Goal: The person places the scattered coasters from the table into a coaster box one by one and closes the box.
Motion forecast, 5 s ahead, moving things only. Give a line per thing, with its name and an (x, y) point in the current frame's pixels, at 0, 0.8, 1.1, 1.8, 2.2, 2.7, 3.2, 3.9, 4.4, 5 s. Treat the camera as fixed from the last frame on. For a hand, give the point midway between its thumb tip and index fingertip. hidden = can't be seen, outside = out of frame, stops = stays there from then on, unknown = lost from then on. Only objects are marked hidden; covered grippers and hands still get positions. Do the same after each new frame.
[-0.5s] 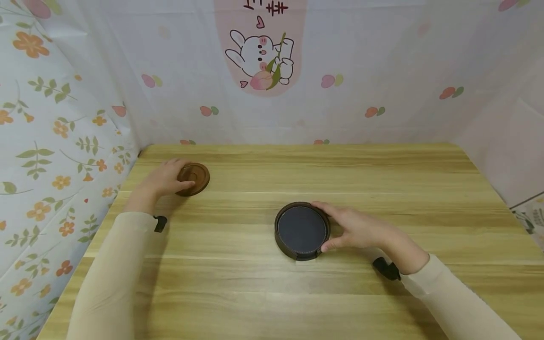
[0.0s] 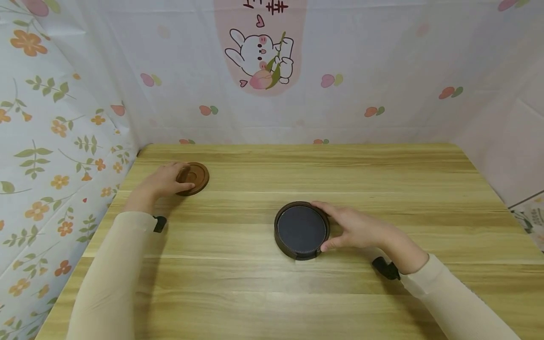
round brown wooden coaster: (191, 178) (193, 178) (193, 179) (195, 179) (200, 181) (207, 183) (215, 185) (234, 191) (242, 197) (254, 203)
left hand: (193, 175) (197, 180) (197, 179) (198, 182) (203, 183) (209, 184) (217, 186) (237, 194) (246, 201) (258, 209)

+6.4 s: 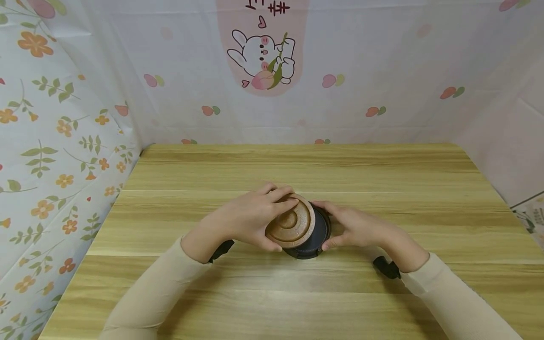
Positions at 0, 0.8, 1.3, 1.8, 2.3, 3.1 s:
round brown wooden coaster: (290, 220) (297, 227) (301, 227) (304, 226) stops
left hand: (292, 226) (302, 232) (306, 233) (308, 232) stops

